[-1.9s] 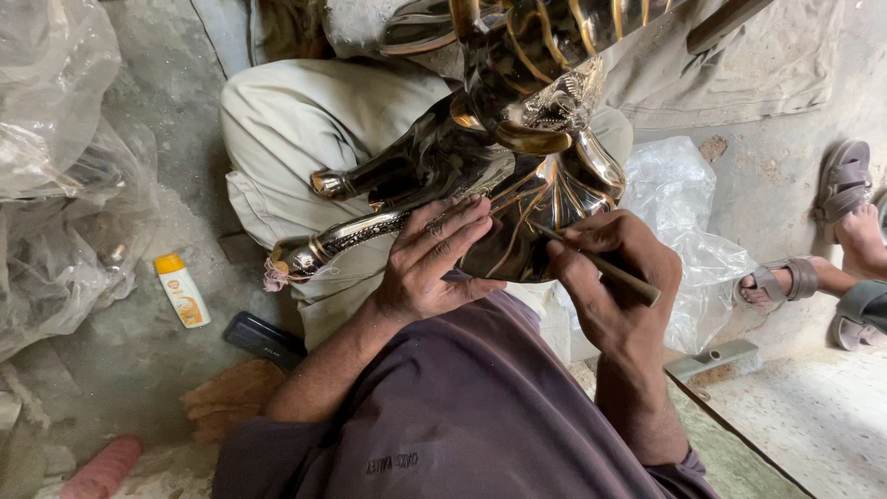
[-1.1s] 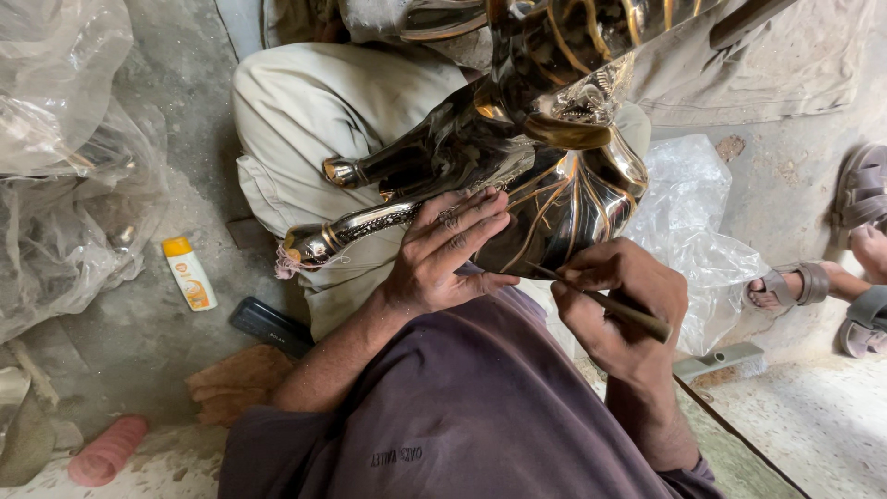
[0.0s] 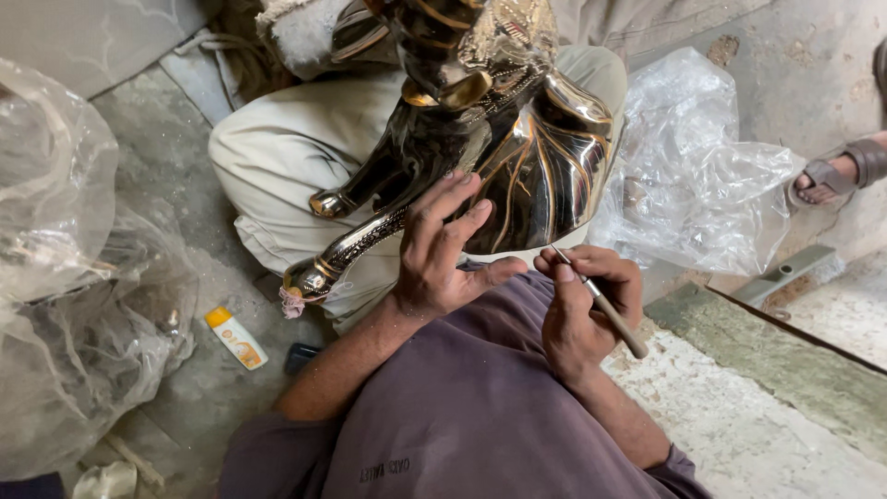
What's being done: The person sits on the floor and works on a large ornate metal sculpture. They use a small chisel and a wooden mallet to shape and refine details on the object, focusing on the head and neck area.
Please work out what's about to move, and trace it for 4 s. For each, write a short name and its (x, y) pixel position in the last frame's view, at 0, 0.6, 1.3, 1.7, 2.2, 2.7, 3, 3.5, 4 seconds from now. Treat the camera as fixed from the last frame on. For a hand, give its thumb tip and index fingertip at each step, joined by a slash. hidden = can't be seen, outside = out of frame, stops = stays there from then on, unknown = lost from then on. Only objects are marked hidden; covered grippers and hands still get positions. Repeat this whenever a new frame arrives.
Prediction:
ornate metal elephant sculpture: (464, 111) (478, 117) (477, 118) (480, 114) (487, 122) (488, 125) (494, 120) stops
small wooden-handled chisel: (597, 298) (597, 308) (576, 313) (585, 316) (592, 272) (580, 301) (627, 254) (644, 163) (643, 188)
left hand: (522, 269)/(484, 206) (513, 261)/(499, 209) (511, 261)/(501, 209) (507, 257)/(500, 210) (495, 241)/(500, 211) (485, 231)/(500, 212) (487, 239)/(500, 211) stops
right hand: (570, 266)/(587, 265) (572, 268)/(588, 274) (555, 271)/(567, 278) (552, 276)/(567, 278) (542, 244)/(563, 249) (531, 265)/(551, 280) (583, 238)/(591, 244) (580, 165)/(599, 164) (584, 192)/(603, 192)

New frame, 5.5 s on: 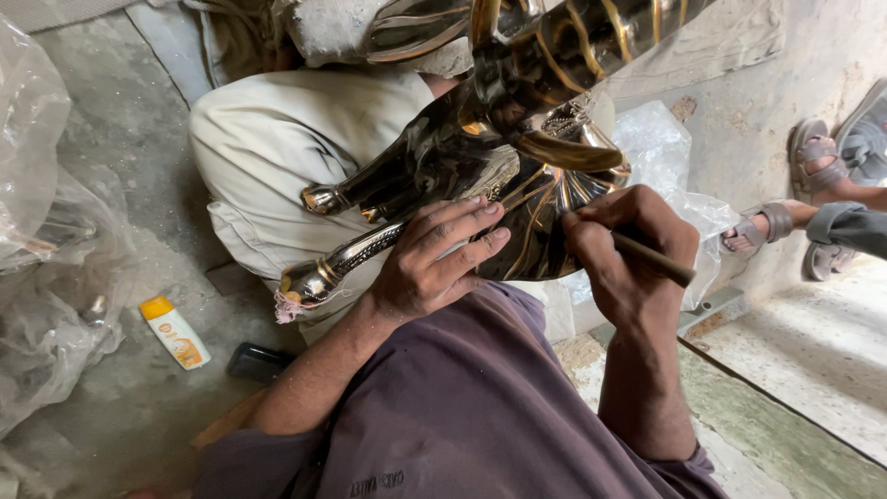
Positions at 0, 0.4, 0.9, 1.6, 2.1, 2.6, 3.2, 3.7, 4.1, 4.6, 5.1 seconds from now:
ornate metal elephant sculpture: (507, 139) (512, 137) (510, 139) (508, 145) (514, 145) (511, 142) (527, 139) (517, 143) (530, 135) (590, 156) (586, 154)
small wooden-handled chisel: (626, 244) (616, 263) (616, 289) (583, 346) (596, 354) (586, 347) (645, 301) (620, 251) (632, 244) (661, 269) (680, 267)
left hand: (492, 264)/(507, 235) (494, 270)/(508, 235) (496, 267)/(509, 237) (504, 285)/(514, 239) (507, 292)/(517, 238) (504, 291)/(515, 237) (515, 298)/(501, 222) (505, 300)/(488, 217) (376, 289)/(425, 236) (499, 328)/(475, 334) (493, 320)/(470, 326)
right hand: (579, 218)/(589, 222) (568, 250)/(580, 246) (561, 277)/(579, 273) (561, 309)/(583, 319) (576, 309)/(593, 321) (571, 307)/(582, 320) (604, 264)/(621, 257) (593, 234)/(610, 224) (608, 229)/(611, 221) (647, 257)/(648, 246) (648, 249)/(649, 236)

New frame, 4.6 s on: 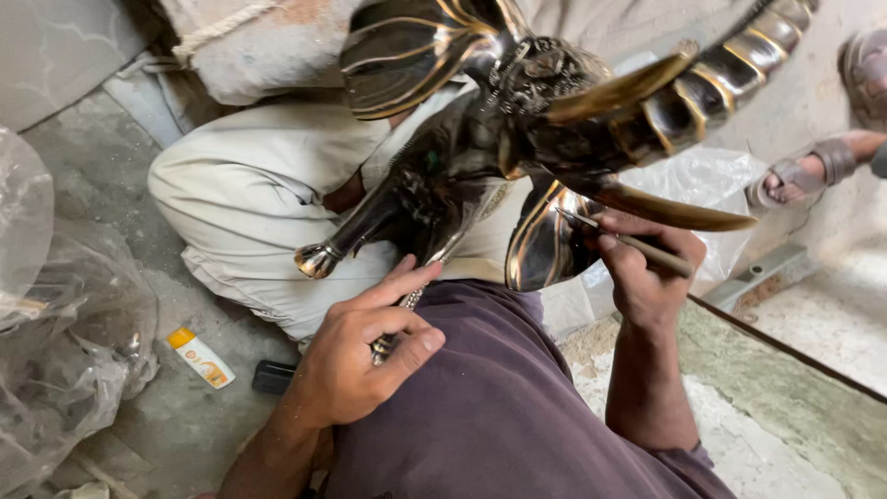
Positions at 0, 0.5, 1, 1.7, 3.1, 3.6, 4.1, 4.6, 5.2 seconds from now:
ornate metal elephant sculpture: (510, 146) (502, 146) (497, 155) (497, 158) (495, 153) (489, 147) (492, 152) (496, 142) (491, 141)
small wooden-handled chisel: (628, 241) (645, 236) (654, 245) (666, 260) (625, 271) (605, 298) (603, 295) (596, 318) (599, 245)
left hand: (438, 340)/(426, 347) (429, 332)/(418, 340) (425, 329)/(417, 341) (421, 328)/(414, 339) (417, 325)/(410, 335) (409, 318)/(409, 325) (412, 320)/(406, 326) (411, 313)/(407, 316) (408, 320)/(406, 326)
right hand: (611, 231)/(608, 219) (607, 224)/(606, 209) (602, 223)/(604, 232) (600, 233)/(596, 221) (602, 267)/(597, 262) (574, 281)/(581, 280) (571, 271)/(577, 273) (560, 292)/(569, 297) (571, 222)/(584, 213)

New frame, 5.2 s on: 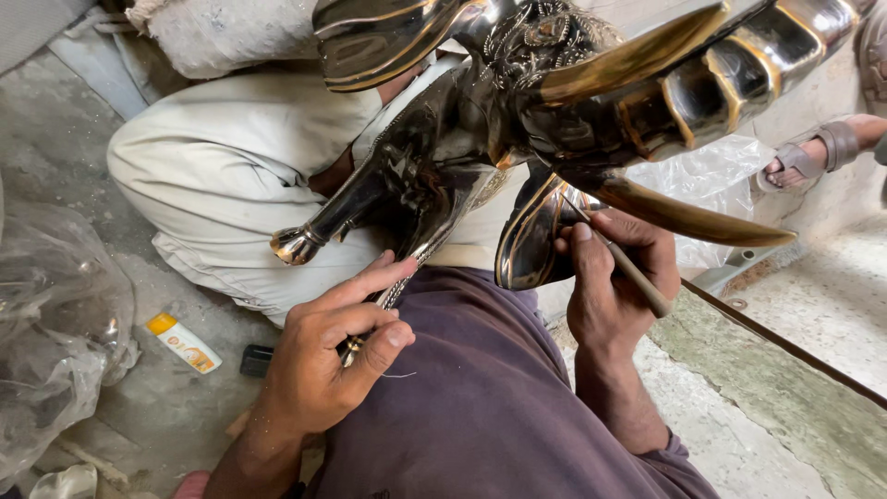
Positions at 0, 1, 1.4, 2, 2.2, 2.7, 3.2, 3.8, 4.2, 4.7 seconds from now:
ornate metal elephant sculpture: (510, 132) (516, 138) (518, 141) (518, 140) (514, 134) (501, 133) (496, 131) (519, 137) (524, 139) (526, 142)
small wooden-handled chisel: (617, 254) (591, 280) (590, 287) (592, 302) (601, 309) (596, 254) (599, 259) (636, 243) (635, 257) (631, 284)
right hand: (589, 227)/(603, 218) (560, 254)/(569, 261) (556, 267)/(563, 269) (553, 286)/(567, 290) (555, 295)/(563, 297) (566, 280)/(556, 278) (562, 299)/(561, 292) (599, 230)/(607, 224) (591, 246)/(598, 242) (590, 269)/(596, 269)

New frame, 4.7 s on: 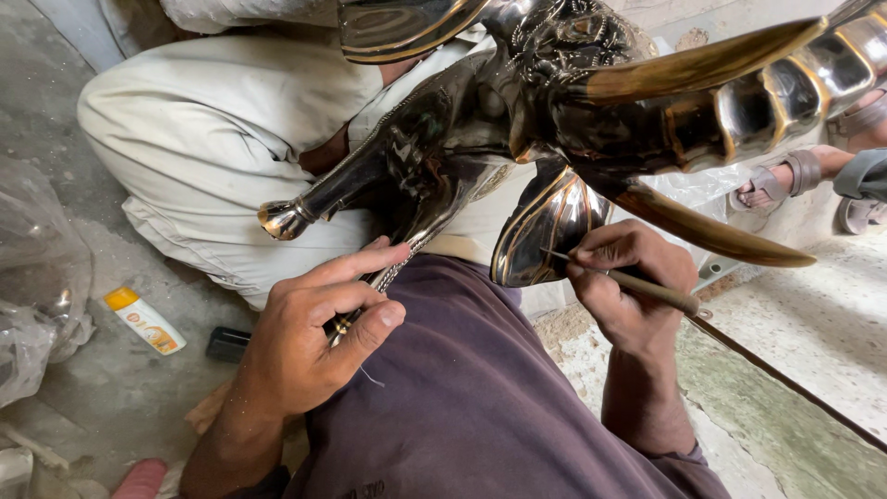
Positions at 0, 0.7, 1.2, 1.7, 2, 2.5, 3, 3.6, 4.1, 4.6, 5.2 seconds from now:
ornate metal elephant sculpture: (532, 122) (534, 115) (532, 123) (532, 126) (531, 119) (535, 123) (512, 141) (539, 157) (582, 222) hidden (333, 478)
small wooden-handled chisel: (621, 279) (618, 286) (606, 270) (603, 290) (596, 300) (616, 302) (727, 238) (692, 193) (695, 219) outside (533, 51)
left hand: (398, 314)/(389, 314) (401, 312)/(394, 309) (400, 315)/(391, 314) (400, 318)/(389, 317) (398, 315)/(390, 314) (401, 317)/(393, 317) (363, 296)/(376, 307) (443, 355)/(428, 301) outside unknown
right hand: (582, 262)/(587, 262) (587, 259)/(592, 266) (578, 239)/(588, 246) (559, 269)/(577, 275) (553, 285)/(568, 287) (572, 290)/(577, 288) (727, 197)/(703, 174) (690, 144)/(648, 150) (688, 181)/(647, 176) outside/(750, 214) (414, 12)/(456, 27)

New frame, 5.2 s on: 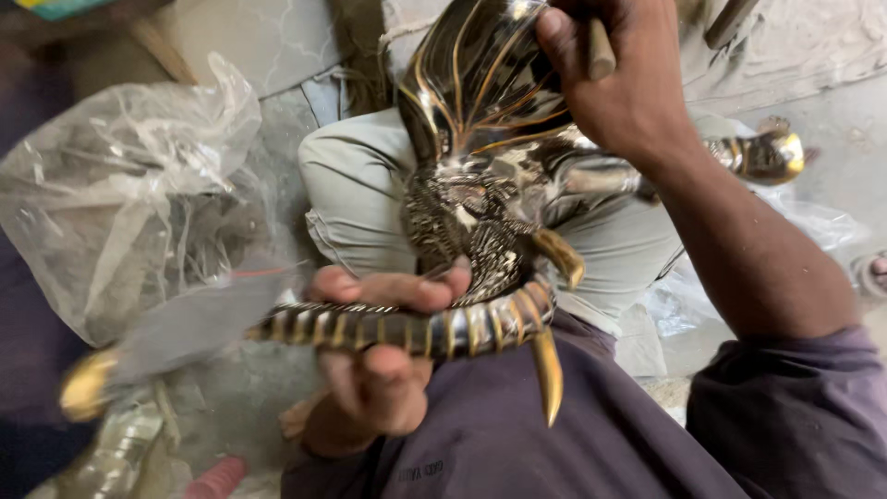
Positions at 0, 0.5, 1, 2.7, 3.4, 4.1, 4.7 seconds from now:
ornate metal elephant sculpture: (485, 201) (491, 170) (487, 125) (497, 128) (502, 138) (500, 146) (513, 136)
small wooden-handled chisel: (599, 47) (549, 56) (537, 54) (553, 60) (582, 75) (698, 60) (709, 12)
cloth-wrapped block tied with rope: (413, 30) (413, 30) (413, 30) (496, 33) (474, 31) (460, 46) (460, 46)
left hand: (385, 356)/(363, 278) (507, 301)/(494, 259) (488, 227)/(474, 180) outside/(412, 7) (412, 37)/(387, 49) (445, 108)/(450, 132) (452, 114)/(441, 132)
right hand: (555, 27)/(568, 44) (505, 23)/(520, 55) (512, 5)/(520, 33) (536, 25)/(539, 47) (565, 32)/(564, 48) (593, 76)/(634, 100) (596, 53)/(643, 63)

